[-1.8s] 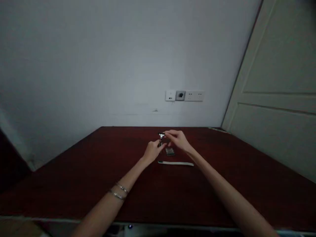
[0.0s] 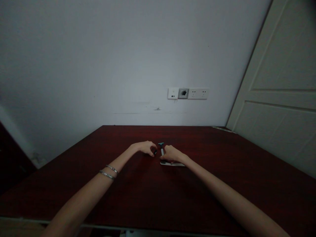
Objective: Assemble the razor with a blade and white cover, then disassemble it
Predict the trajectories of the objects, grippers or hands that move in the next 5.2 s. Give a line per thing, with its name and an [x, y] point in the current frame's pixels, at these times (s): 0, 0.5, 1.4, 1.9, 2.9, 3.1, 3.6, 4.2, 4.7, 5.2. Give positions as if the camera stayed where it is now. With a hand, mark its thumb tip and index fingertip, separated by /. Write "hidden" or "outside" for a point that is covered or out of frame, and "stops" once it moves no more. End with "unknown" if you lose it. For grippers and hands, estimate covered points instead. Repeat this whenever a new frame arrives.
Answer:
black and silver razor: [162, 151] [164, 159] [164, 159] [164, 159] [164, 159] [164, 159] [164, 159] [161, 152] [171, 137] [206, 141]
small dark razor blade head: [155, 152] [155, 149] [168, 144] [172, 144] [173, 152] [173, 152] [173, 150] hidden hidden hidden
left hand: [153, 157]/[158, 151] [155, 155]/[157, 151] [167, 146]/[171, 145] [168, 146]/[171, 144] [171, 157]/[174, 147] [171, 156]/[173, 147] [171, 153]/[172, 141] [150, 132]/[153, 128] [158, 127]/[161, 125] [174, 151]/[175, 145]
right hand: [161, 159]/[165, 159] [164, 150]/[170, 155] [171, 141]/[171, 142] [173, 142]/[172, 143] [173, 149]/[173, 151] [173, 150]/[173, 151] [173, 146]/[171, 147] [161, 154]/[161, 151] [170, 142]/[171, 140] [206, 145]/[206, 148]

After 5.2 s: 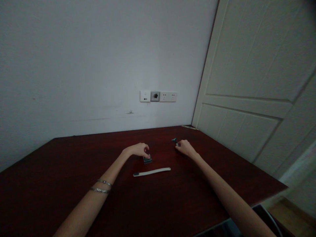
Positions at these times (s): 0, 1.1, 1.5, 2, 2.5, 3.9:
black and silver razor: [176, 144] [179, 148] stops
clear blade cartridge case: [147, 159] [148, 159] [147, 159] [147, 159] [151, 154] [188, 148]
left hand: [149, 159]/[149, 151] [146, 166]/[145, 157] [146, 166]/[145, 155] [145, 164]/[145, 157] [149, 160]/[149, 151] [156, 174]/[157, 172]
right hand: [177, 146]/[178, 148] [180, 145]/[180, 143] [173, 145]/[171, 139] [159, 158]/[155, 144] [156, 161]/[151, 143] [192, 150]/[186, 140]

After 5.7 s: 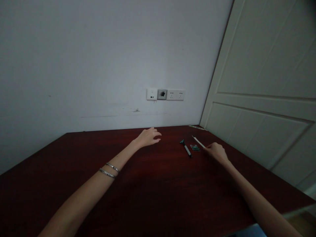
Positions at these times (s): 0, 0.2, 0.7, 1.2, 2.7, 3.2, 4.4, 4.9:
left hand: [160, 140]/[161, 136] [157, 139]/[158, 137] [149, 140]/[151, 139] [133, 141]/[134, 140] [129, 147]/[131, 144] stops
right hand: [204, 149]/[206, 150] [204, 150]/[206, 152] [205, 152]/[208, 154] [176, 136]/[177, 136] [155, 145]/[154, 144] [155, 145]/[154, 143] [186, 152]/[188, 149] [187, 152]/[188, 152]

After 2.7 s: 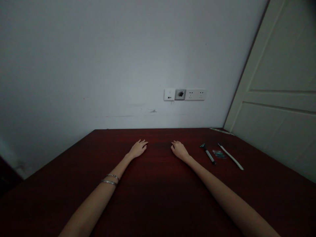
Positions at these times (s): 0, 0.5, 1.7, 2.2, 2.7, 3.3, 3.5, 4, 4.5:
black and silver razor: [209, 154] [209, 154] [209, 154] [207, 153] [202, 145] [169, 140] [164, 140] [147, 156] [148, 157]
left hand: [147, 146]/[148, 143] [145, 146]/[147, 143] [145, 146]/[147, 142] [145, 146]/[146, 143] [147, 142]/[148, 141] [169, 137]/[168, 142] [166, 137]/[164, 143] [149, 155]/[146, 158] [151, 156]/[147, 156]
right hand: [172, 146]/[171, 145] [172, 146]/[171, 144] [208, 157]/[210, 154] [209, 157]/[209, 157] [203, 150]/[201, 149] [171, 147]/[168, 145] [166, 149]/[165, 145] [198, 138]/[201, 141] [229, 154]/[233, 160]

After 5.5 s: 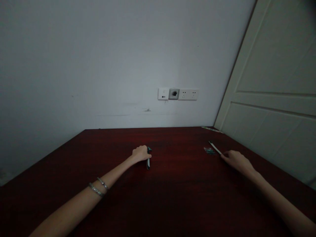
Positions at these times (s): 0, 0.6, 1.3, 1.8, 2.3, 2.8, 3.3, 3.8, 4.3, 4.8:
white toothbrush: [219, 151] [220, 151] [171, 141] [166, 145] [164, 144] [159, 155] [159, 162] stops
left hand: [149, 156]/[147, 155] [151, 144]/[148, 149] [168, 139]/[167, 144] [166, 140]/[164, 145] [163, 141]/[162, 144] [151, 141]/[148, 145] [143, 141]/[142, 146] [141, 143]/[141, 146] stops
right hand: [221, 155]/[223, 158] [221, 154]/[221, 156] [176, 147]/[177, 149] [167, 147]/[169, 149] [166, 149]/[167, 150] [161, 159]/[163, 161] [161, 166]/[162, 163] [157, 167]/[160, 167] [155, 167]/[159, 165] [187, 144]/[189, 139]

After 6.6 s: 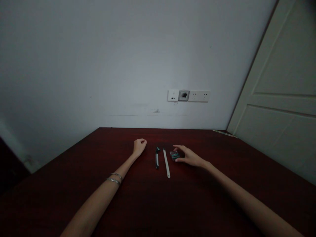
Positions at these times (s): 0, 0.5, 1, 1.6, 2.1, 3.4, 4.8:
left hand: [146, 140]/[147, 143] [146, 142]/[148, 145] [147, 143]/[148, 146] [147, 144]/[149, 147] [146, 142]/[147, 143] [144, 146]/[145, 143] [159, 157]/[155, 159]
right hand: [177, 160]/[174, 146] [176, 164]/[172, 150] [177, 165]/[172, 151] [178, 162]/[173, 149] [183, 150]/[181, 146] [190, 150]/[187, 147] [190, 150]/[187, 147]

